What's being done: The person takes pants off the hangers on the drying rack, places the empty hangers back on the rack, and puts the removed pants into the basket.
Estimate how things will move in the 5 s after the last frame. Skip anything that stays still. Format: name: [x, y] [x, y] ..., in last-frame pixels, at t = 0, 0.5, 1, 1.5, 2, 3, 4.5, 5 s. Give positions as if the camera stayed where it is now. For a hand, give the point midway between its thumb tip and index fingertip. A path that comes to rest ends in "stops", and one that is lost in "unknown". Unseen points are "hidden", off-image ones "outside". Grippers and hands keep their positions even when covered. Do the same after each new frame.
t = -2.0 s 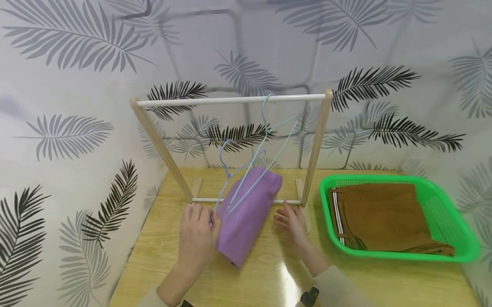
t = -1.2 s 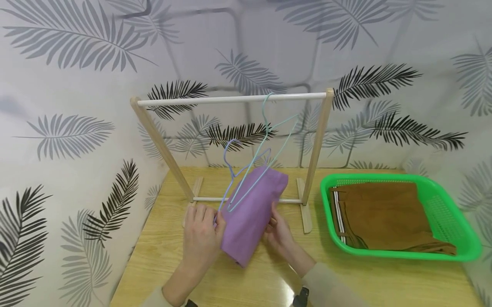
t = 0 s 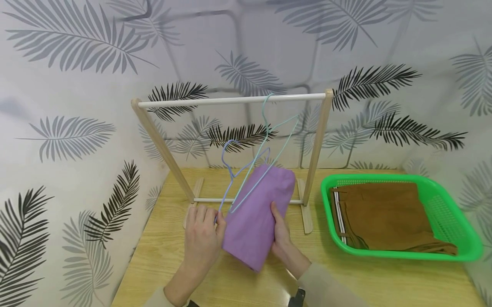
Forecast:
purple pants: [258, 217] [259, 219] [262, 220] [266, 218] [268, 216] [275, 210] [276, 197] [285, 199]
blue wire hanger: [232, 178] [232, 181] [231, 183] [230, 184] [231, 183] [229, 186] [226, 188] [220, 187]
right hand: [269, 200] [273, 200] [276, 197] [278, 192] [278, 191] [285, 183] [291, 165] [296, 168]

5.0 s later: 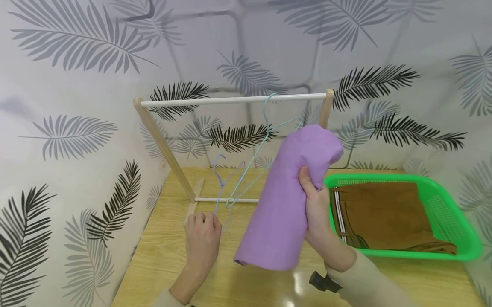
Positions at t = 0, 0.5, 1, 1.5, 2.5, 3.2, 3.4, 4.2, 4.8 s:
purple pants: [286, 198] [300, 201] [311, 209] [332, 216] [367, 193] [376, 177] [376, 177] [369, 186] [376, 189]
right hand: [297, 167] [306, 172] [312, 181] [331, 185] [367, 166] [371, 152] [370, 153] [363, 164] [373, 165]

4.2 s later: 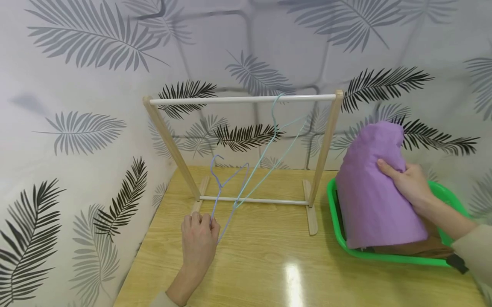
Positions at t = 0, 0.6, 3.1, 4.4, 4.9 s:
purple pants: [377, 189] [384, 192] [391, 206] stops
right hand: [371, 167] [382, 168] [410, 191] [407, 192] [412, 194]

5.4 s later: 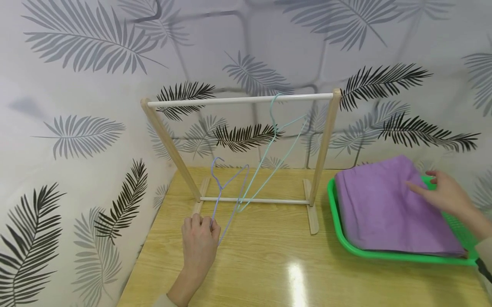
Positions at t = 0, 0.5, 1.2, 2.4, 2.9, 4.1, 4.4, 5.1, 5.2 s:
right hand: [408, 176] [386, 169] [358, 191] [346, 206] [344, 208] [364, 195] [379, 185] [381, 195] [381, 195]

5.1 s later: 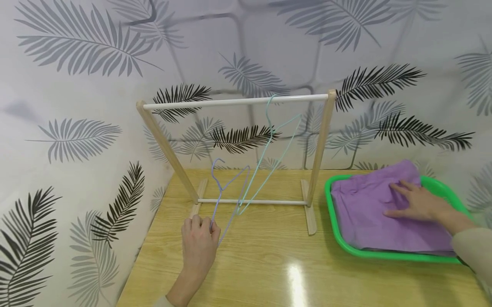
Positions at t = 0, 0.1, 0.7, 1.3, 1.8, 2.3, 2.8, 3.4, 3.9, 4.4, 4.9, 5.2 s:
purple pants: [387, 211] [386, 211] [384, 214] [384, 214] [384, 214] [388, 214] [388, 214] [391, 211] [392, 212] [394, 214] stops
right hand: [378, 194] [378, 195] [377, 201] [376, 204] [376, 200] [362, 201] [341, 210] [335, 214] [334, 215] [334, 216] [334, 215] [334, 209]

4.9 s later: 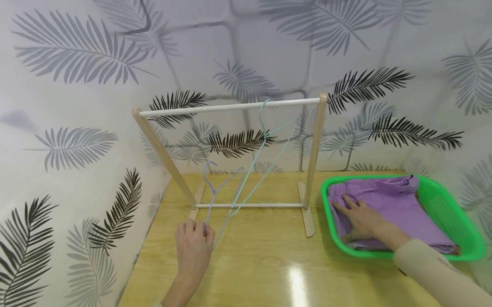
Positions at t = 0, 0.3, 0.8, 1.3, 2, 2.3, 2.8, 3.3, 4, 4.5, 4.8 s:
blue wire hanger: [215, 194] [216, 193] [215, 193] [215, 193] [215, 192] [216, 193] [217, 194] [217, 194] [217, 192] [217, 182] [215, 173]
left hand: [210, 228] [212, 226] [210, 227] [210, 227] [211, 227] [211, 226] [211, 227] [212, 228] [211, 227] [210, 216] [206, 210]
right hand: [331, 216] [330, 211] [335, 197] [331, 186] [317, 169] [313, 163] stops

